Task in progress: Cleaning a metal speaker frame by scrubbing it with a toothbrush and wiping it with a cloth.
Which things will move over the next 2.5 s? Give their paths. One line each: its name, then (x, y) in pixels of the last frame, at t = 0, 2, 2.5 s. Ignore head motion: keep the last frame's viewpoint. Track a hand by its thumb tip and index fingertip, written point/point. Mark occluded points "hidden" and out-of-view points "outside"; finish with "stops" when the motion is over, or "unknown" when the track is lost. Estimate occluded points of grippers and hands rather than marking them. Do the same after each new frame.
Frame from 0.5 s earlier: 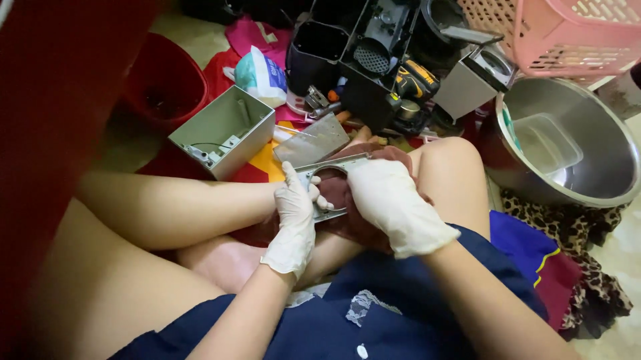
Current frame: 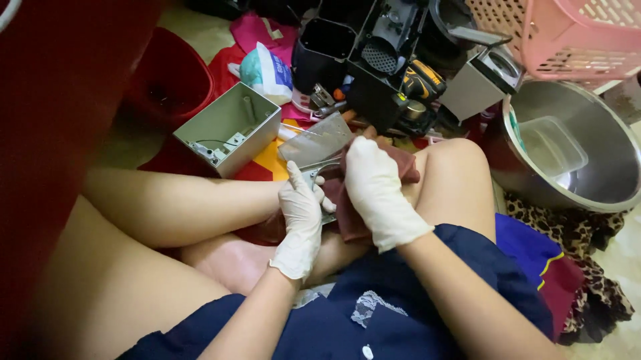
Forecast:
brown cloth: (363, 190) (341, 191) (363, 177)
left hand: (289, 164)/(321, 181) (289, 164)/(292, 144) (327, 132)/(354, 156)
right hand: (352, 170)/(353, 166) (333, 193)/(330, 136) (371, 116)/(363, 131)

